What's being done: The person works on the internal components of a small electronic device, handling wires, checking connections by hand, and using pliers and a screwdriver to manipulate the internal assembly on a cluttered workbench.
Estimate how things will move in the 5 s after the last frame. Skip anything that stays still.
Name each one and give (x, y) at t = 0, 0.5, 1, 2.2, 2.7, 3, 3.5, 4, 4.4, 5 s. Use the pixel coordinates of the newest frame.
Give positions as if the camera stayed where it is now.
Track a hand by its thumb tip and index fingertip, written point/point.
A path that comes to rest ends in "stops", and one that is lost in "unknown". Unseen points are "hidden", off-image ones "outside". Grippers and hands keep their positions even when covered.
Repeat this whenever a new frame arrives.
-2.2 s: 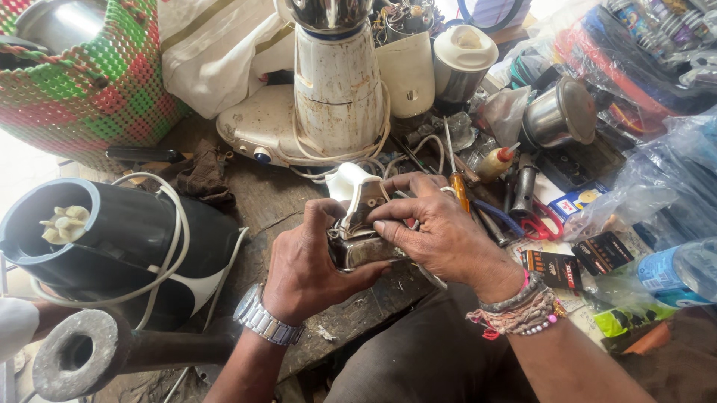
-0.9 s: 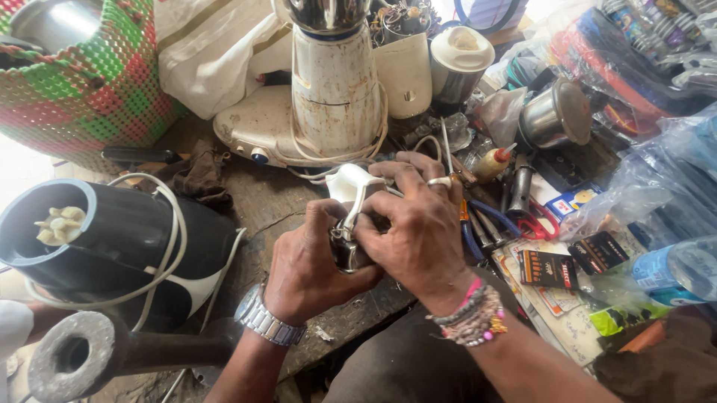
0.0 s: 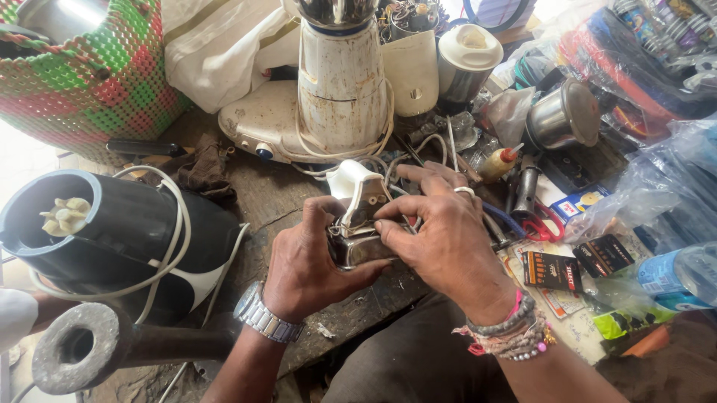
blue-handled needle-nose pliers: (496, 216) (496, 216) (496, 216) (481, 214) (437, 214) (428, 208) (426, 188) (427, 199) (424, 195) (450, 203)
left hand: (383, 267)/(335, 207) (383, 269)/(336, 208) (376, 269)/(328, 205) (382, 265)/(334, 203) (380, 264)/(332, 203) (380, 268)/(356, 215) (375, 273)/(375, 218) (374, 274)/(373, 223) (377, 270)/(347, 209) (375, 266)/(333, 201)
right hand: (384, 228)/(385, 216) (375, 222)/(382, 218) (485, 193)/(486, 183) (576, 268)/(530, 216) (520, 246)/(483, 205) (506, 224)/(478, 201) (512, 195)/(476, 184) (515, 209)/(478, 188) (500, 202)/(465, 194) (552, 222)/(498, 199)

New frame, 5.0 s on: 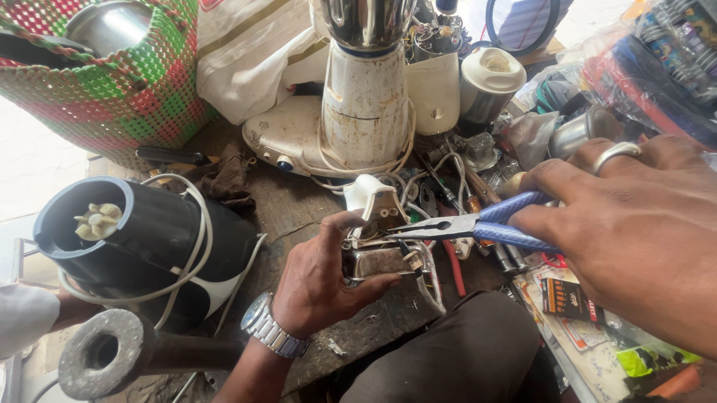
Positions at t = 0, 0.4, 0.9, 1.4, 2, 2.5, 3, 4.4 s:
blue-handled needle-nose pliers: (476, 225) (466, 228) (456, 229) (456, 242) (457, 252) (464, 257) (457, 238) (475, 239)
left hand: (394, 281)/(356, 215) (394, 284)/(363, 219) (397, 282)/(374, 230) (394, 289)/(379, 241) (393, 288)/(370, 239) (389, 303)/(371, 250) (387, 301)/(371, 247) (391, 299)/(379, 243)
right hand: (577, 247)/(521, 221) (561, 257)/(522, 223) (530, 253)/(539, 241) (531, 287)/(533, 266) (524, 301)/(528, 282) (542, 289)/(534, 271) (524, 263)/(526, 245) (556, 277)/(536, 232)

